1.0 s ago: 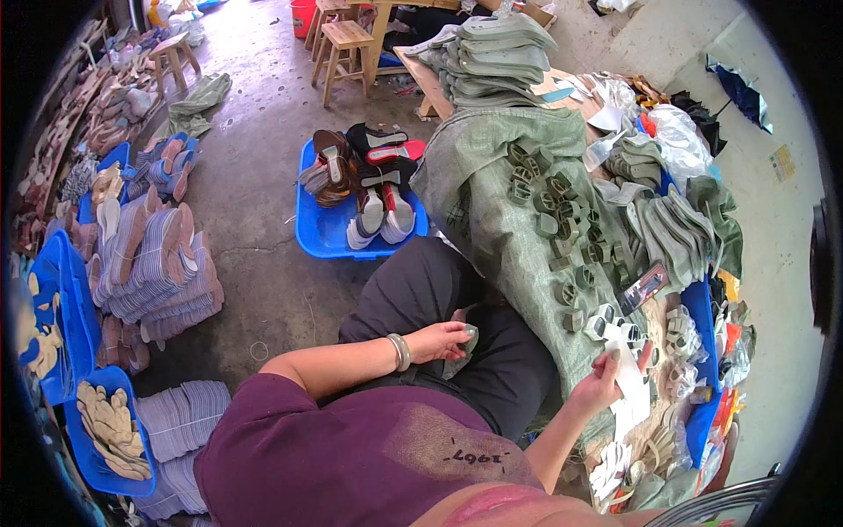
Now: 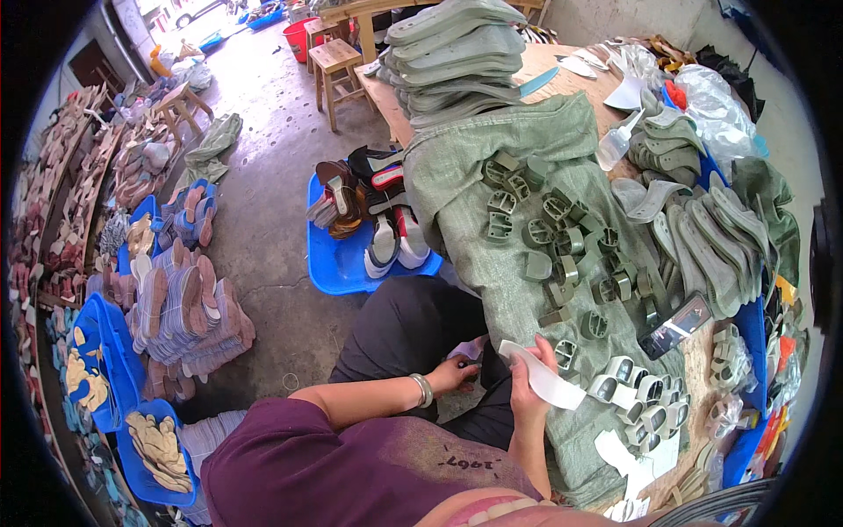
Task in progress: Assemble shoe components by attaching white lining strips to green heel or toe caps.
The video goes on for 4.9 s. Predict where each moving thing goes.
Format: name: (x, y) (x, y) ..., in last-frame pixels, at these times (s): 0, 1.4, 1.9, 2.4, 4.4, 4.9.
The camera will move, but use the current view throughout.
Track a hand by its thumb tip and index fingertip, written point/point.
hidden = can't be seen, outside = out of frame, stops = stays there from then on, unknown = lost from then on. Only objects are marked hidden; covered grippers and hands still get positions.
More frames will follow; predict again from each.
white lining strip: (543, 377) (637, 398) (656, 480) hidden (536, 365) (549, 359)
green buckled shoe cap: (469, 368) (473, 375) (475, 379) (479, 378) (475, 381) (475, 384)
left hand: (477, 367)/(474, 363) (485, 379)/(475, 366) (487, 384)/(478, 376) (489, 385)/(480, 371) (487, 385)/(475, 377) (488, 385)/(476, 384)
right hand: (516, 358)/(536, 337) (625, 379)/(674, 367) (671, 451)/(705, 463) (471, 213)/(496, 198) (530, 346)/(529, 338) (529, 351)/(532, 341)

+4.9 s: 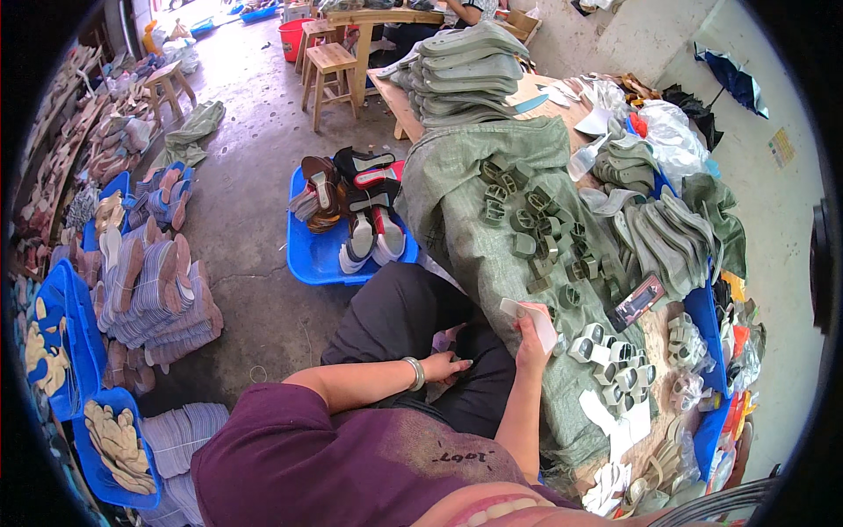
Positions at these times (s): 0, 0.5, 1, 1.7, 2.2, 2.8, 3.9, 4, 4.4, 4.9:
white lining strip: (537, 320) (538, 319) (541, 325) (530, 290) (530, 290) (538, 319) (607, 441) (607, 437) (605, 433) (598, 428)
green buckled shoe cap: (457, 365) (463, 363) (466, 374) hidden hidden (527, 498) (541, 404) (540, 407) hidden hidden
left hand: (471, 363)/(456, 367) (473, 357)/(460, 362) (470, 366)/(459, 371) outside (513, 516)/outside (526, 485)/(531, 520) (549, 380)/(562, 401) (546, 382)/(561, 405) (544, 382)/(561, 394) (540, 377)/(556, 383)
right hand: (521, 313)/(521, 307) (519, 312)/(521, 305) (522, 314)/(526, 304) (512, 287)/(516, 284) (509, 288)/(519, 281) (510, 304)/(508, 300) (593, 431)/(600, 418) (592, 428)/(599, 415) (582, 424)/(592, 410) (575, 417)/(586, 406)

